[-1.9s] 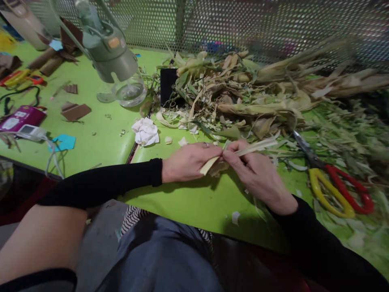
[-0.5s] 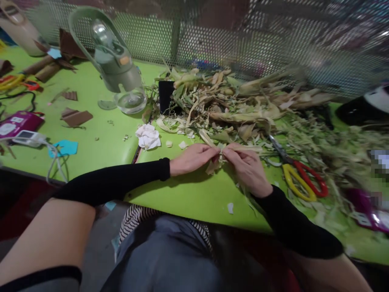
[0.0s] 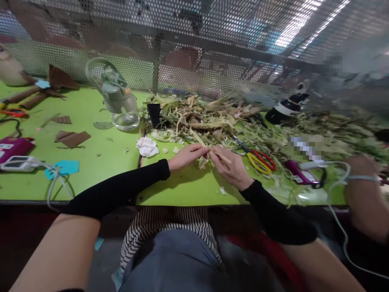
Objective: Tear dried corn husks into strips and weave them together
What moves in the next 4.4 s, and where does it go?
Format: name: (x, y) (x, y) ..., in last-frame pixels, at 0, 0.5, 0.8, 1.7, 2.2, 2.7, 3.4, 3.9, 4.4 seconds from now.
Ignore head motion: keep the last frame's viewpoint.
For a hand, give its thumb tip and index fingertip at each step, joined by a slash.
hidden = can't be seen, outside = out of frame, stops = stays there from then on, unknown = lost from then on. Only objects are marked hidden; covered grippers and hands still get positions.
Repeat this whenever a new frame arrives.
woven corn husk strips: (210, 149) (207, 153) (204, 144) (210, 145) (211, 146) (202, 139) (211, 142) (205, 135) (193, 133)
left hand: (210, 147)/(206, 159) (207, 152)/(205, 160) (202, 145)/(203, 152) (213, 145)/(210, 151) (213, 147)/(208, 152) (202, 141)/(206, 141) (213, 142)/(212, 144) (208, 132)/(208, 135) (196, 133)/(198, 133)
right hand: (210, 152)/(209, 160) (208, 153)/(213, 160) (208, 144)/(210, 152) (212, 145)/(215, 154) (212, 145)/(216, 154) (222, 135)/(222, 138) (212, 146)/(220, 156) (213, 144)/(217, 153) (218, 140)/(215, 143)

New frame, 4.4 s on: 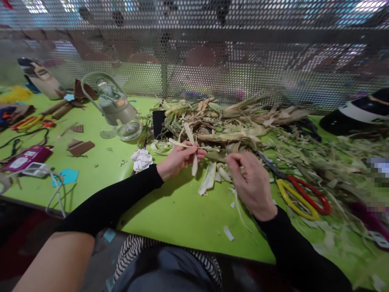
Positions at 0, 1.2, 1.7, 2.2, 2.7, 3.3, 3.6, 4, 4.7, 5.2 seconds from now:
woven corn husk strips: (194, 148) (212, 161) (215, 165) (214, 164) (209, 164) (212, 167) (208, 168) (209, 167) (215, 172) (215, 177)
left hand: (199, 147)/(200, 148) (216, 162)/(217, 160) (220, 168)/(212, 163) (217, 165)/(212, 162) (209, 162)/(205, 158) (214, 170)/(214, 172) (212, 172)/(210, 173) (214, 169)/(213, 174) (217, 179)/(217, 185) (216, 177)/(216, 182)
right hand: (222, 161)/(219, 163) (211, 179)/(205, 181) (218, 162)/(222, 165) (215, 162)/(219, 166) (212, 168)/(212, 169) (214, 164)/(215, 163) (214, 170)/(203, 167) (213, 168)/(209, 167) (218, 168)/(209, 164) (218, 177)/(216, 181)

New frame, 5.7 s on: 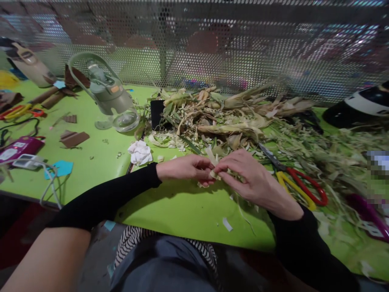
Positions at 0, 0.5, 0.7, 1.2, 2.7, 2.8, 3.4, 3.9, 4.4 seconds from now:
woven corn husk strips: (213, 171) (215, 169) (212, 168) (215, 167) (218, 163) (222, 167) (224, 178) (208, 152) (212, 153)
left hand: (217, 177)/(214, 177) (213, 176)/(215, 178) (214, 173)/(215, 176) (219, 172)/(219, 174) (219, 167)/(215, 174) (224, 167)/(218, 177) (224, 179)/(214, 188) (205, 148)/(214, 150) (212, 151)/(215, 148)
right hand: (218, 170)/(217, 175) (221, 171)/(220, 177) (218, 168)/(214, 170) (221, 164)/(219, 167) (222, 152)/(222, 158) (230, 148)/(229, 156) (218, 156)/(220, 161) (222, 152)/(228, 158) (207, 163)/(215, 175)

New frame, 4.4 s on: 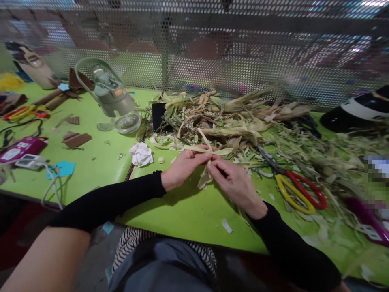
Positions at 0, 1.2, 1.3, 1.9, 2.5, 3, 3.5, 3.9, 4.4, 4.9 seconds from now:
woven corn husk strips: (212, 155) (213, 157) (210, 154) (213, 154) (204, 167) (199, 166) (196, 164) (201, 164) (202, 167) (203, 172)
left hand: (212, 154)/(215, 151) (214, 157)/(214, 157) (211, 154)/(214, 154) (211, 148)/(214, 150) (206, 168)/(201, 166) (206, 168)/(199, 165) (203, 164)/(199, 165) (201, 167)/(204, 164) (198, 170)/(196, 172) (198, 173)/(194, 178)
right hand: (207, 165)/(215, 177) (227, 149)/(225, 168) (225, 149)/(221, 165) (215, 157)/(215, 162) (201, 168)/(202, 182) (202, 165)/(210, 180) (210, 161)/(218, 177) (196, 170)/(204, 182) (201, 171)/(213, 185) (198, 179)/(210, 193)

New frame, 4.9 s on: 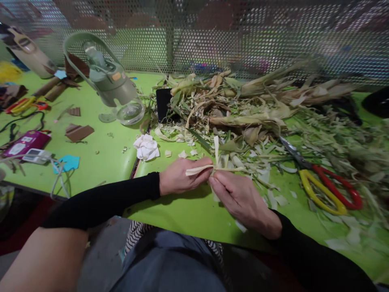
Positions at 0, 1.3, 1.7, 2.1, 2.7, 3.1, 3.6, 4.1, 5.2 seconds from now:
woven corn husk strips: (216, 168) (213, 158) (212, 162) (213, 168) (218, 169) (213, 161) (218, 162) (230, 161) (218, 170)
left hand: (210, 169)/(205, 174) (212, 160)/(215, 155) (207, 163)/(211, 158) (214, 171)/(213, 170) (221, 174)/(216, 177) (211, 162)/(211, 161) (212, 161)/(202, 167) (213, 166)/(203, 170) (221, 177)/(219, 174)
right hand: (210, 176)/(224, 192) (224, 158)/(224, 158) (212, 159)/(214, 163) (214, 159)/(216, 163) (230, 152)/(228, 163) (212, 160)/(216, 167) (212, 163)/(211, 161) (221, 159)/(220, 161) (222, 169)/(229, 182)

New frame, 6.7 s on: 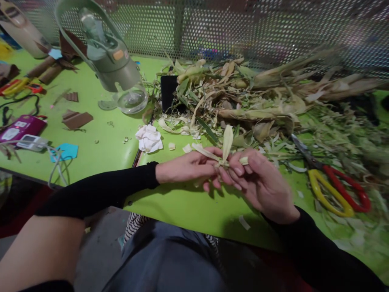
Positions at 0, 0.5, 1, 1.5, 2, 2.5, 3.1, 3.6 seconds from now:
woven corn husk strips: (223, 162) (224, 168) (224, 170) (225, 175) (227, 170) (248, 202) (261, 191) (235, 148)
left hand: (224, 168)/(226, 162) (231, 175)/(221, 163) (233, 168)/(229, 165) (240, 176)/(233, 182) (232, 173)/(231, 162) (221, 164)/(223, 165) (242, 185)/(238, 185) (220, 149)/(223, 143)
right hand: (249, 150)/(249, 172) (242, 149)/(244, 168) (254, 159)/(260, 177) (244, 155)/(256, 177) (251, 160)/(258, 180) (235, 152)/(239, 148) (256, 142)/(249, 143) (232, 150)/(231, 155)

